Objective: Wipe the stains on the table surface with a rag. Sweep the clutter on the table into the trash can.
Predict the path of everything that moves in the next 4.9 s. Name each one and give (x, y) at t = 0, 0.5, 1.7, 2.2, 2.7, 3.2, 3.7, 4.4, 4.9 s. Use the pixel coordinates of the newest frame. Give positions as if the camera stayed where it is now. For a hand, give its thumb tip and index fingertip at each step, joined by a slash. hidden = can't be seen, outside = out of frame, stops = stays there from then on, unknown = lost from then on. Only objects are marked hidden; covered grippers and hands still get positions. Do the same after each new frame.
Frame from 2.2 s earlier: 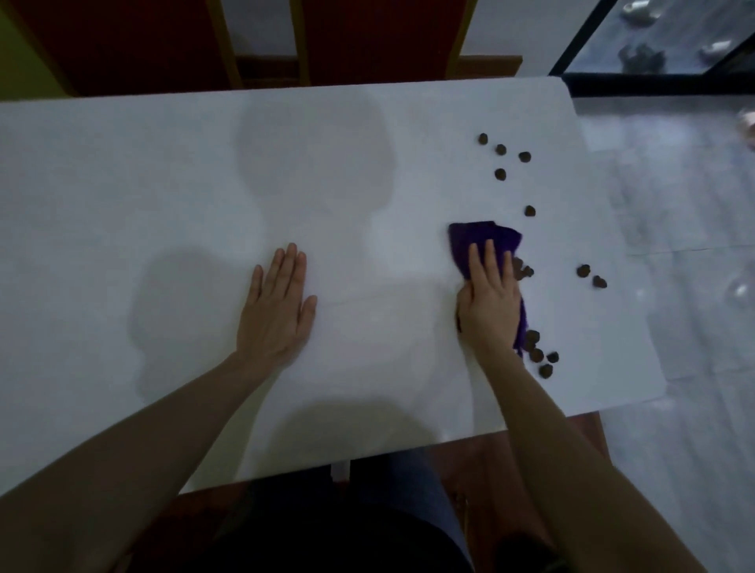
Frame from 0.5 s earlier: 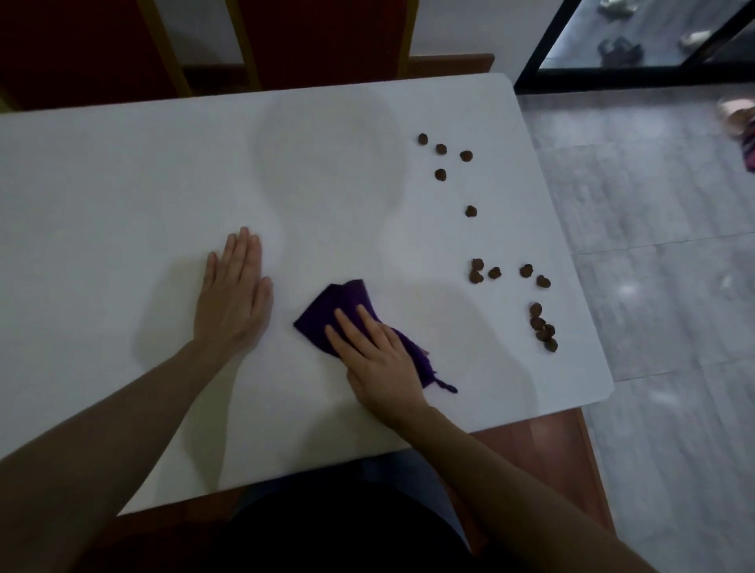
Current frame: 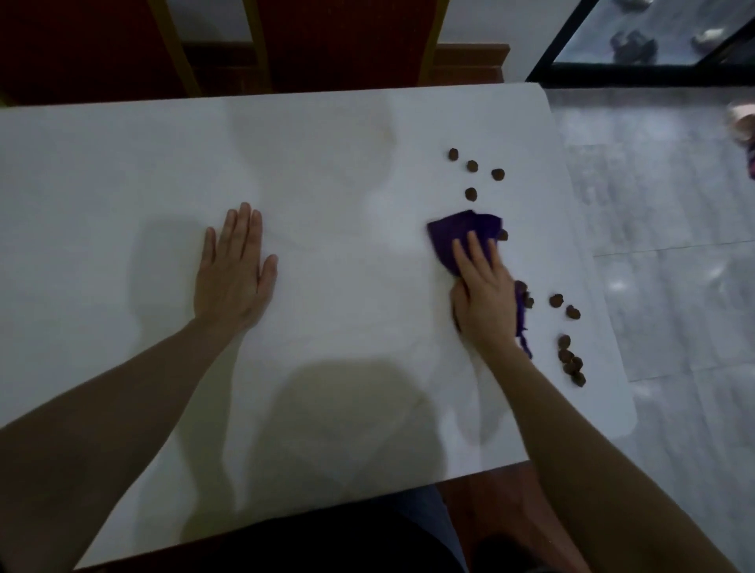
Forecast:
purple rag: (475, 260) (401, 283) (478, 154) (534, 206) (417, 232) (509, 295) (384, 331) (502, 352) (504, 378)
cluster of brown pellets: (525, 295) (554, 301) stops
cluster of brown pellets: (473, 171) (473, 171) (504, 185) (560, 237) stops
left hand: (269, 257)/(251, 216) (260, 232)/(245, 189) (247, 199)/(236, 162) (361, 222)/(357, 181) (313, 267)/(301, 223) (307, 288)/(297, 243) (290, 313)/(279, 264) (298, 315)/(287, 267) (539, 295)/(532, 247)
right hand: (460, 281)/(460, 244) (389, 313)/(381, 273) (460, 162)/(475, 131) (515, 216)/(534, 185) (400, 249)/(406, 208) (490, 311)/(498, 277) (365, 361)/(367, 318) (486, 376)/(492, 338) (645, 336)/(660, 305)

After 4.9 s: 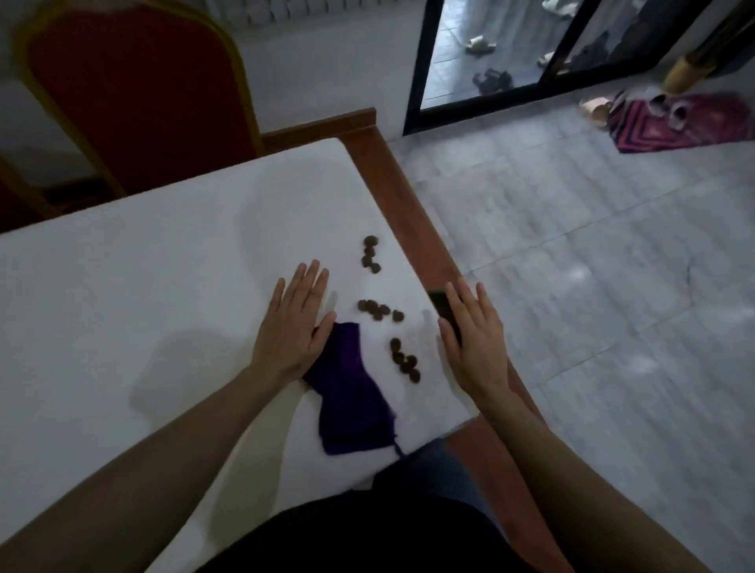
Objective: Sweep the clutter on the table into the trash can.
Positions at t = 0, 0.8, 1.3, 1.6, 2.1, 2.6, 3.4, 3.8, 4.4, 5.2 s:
purple rag: (349, 392) (349, 392) (349, 392) (349, 392) (349, 392) (349, 392) (340, 370) (312, 298) (355, 260) (406, 246)
black trash can: (442, 310) (442, 310) (442, 310) (464, 327) (521, 279) (577, 221) (523, 279) (495, 253) (475, 254) (484, 260)
cluster of brown pellets: (377, 310) (377, 310) (377, 310) (377, 310) (377, 310) (377, 310) (377, 310) (377, 310) (406, 297) hidden
left hand: (329, 310)/(321, 271) (457, 288)/(455, 266) (411, 322)/(416, 294) (403, 317)/(422, 288) (446, 266)/(472, 231) (480, 202)/(487, 157) (365, 363)/(330, 340) (326, 292)/(308, 268) (366, 257)/(352, 231) (411, 242)/(409, 217)
right hand: (443, 318)/(452, 287) (520, 329)/(537, 307) (484, 346)/(498, 319) (490, 348)/(499, 319) (560, 314)/(574, 280) (621, 266)/(646, 221) (570, 305)/(586, 260) (541, 279)/(556, 236) (513, 280)/(526, 240) (515, 287)/(528, 249)

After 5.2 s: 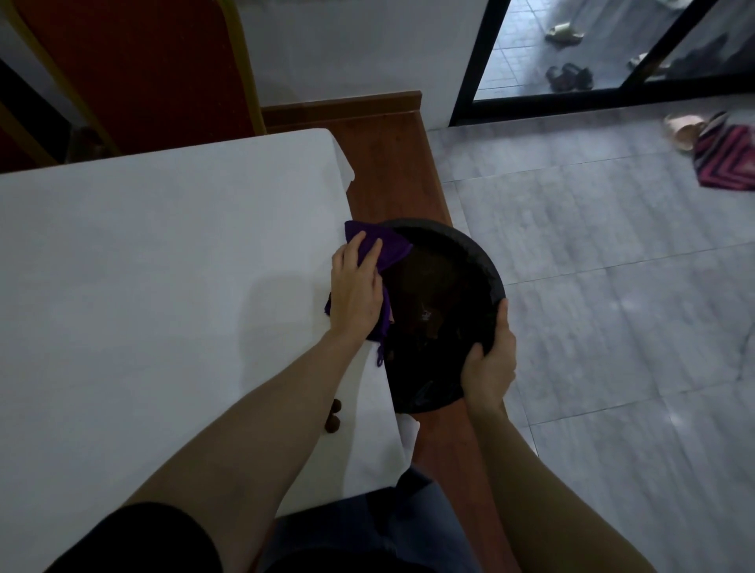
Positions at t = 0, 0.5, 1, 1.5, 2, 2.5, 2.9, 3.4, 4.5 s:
purple rag: (368, 269) (303, 284) (237, 410) (306, 399) (367, 376) (373, 356) (266, 386) stops
black trash can: (434, 314) (435, 313) (443, 344) (445, 374) (446, 378) (445, 373) (444, 366) (448, 368) (486, 315)
cluster of brown pellets: (334, 416) (334, 416) (334, 416) (340, 405) (396, 395) hidden hidden hidden hidden
left hand: (370, 268)/(375, 238) (300, 281)/(301, 249) (239, 420)/(231, 385) (316, 410)/(304, 375) (378, 389)/(372, 350) (373, 367)/(374, 330) (268, 391)/(257, 359) (292, 386)/(261, 352) (420, 311)/(422, 279)
right hand: (484, 342)/(509, 302) (493, 342)/(518, 296) (503, 373)/(524, 325) (495, 410)/(524, 369) (494, 416)/(525, 372) (494, 408)/(524, 363) (498, 398)/(524, 352) (505, 403)/(532, 358) (529, 358)/(561, 336)

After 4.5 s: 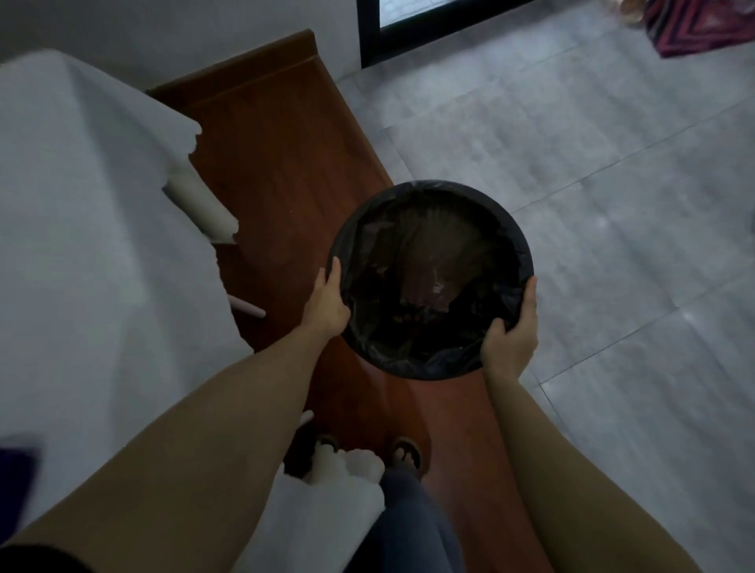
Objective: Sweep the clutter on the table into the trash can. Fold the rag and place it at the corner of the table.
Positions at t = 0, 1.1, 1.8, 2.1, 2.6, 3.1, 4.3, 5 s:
purple rag: (14, 484) (14, 484) (14, 484) (14, 484) (48, 540) outside outside outside
black trash can: (431, 280) (416, 298) (407, 309) (407, 309) (407, 309) (407, 309) hidden hidden
left hand: (341, 300)/(333, 255) (369, 310)/(363, 269) (59, 366)/(19, 270) outside outside outside outside outside
right hand: (504, 323)/(540, 280) (458, 329)/(483, 296) (304, 363)/(336, 261) outside/(55, 467) outside outside outside outside

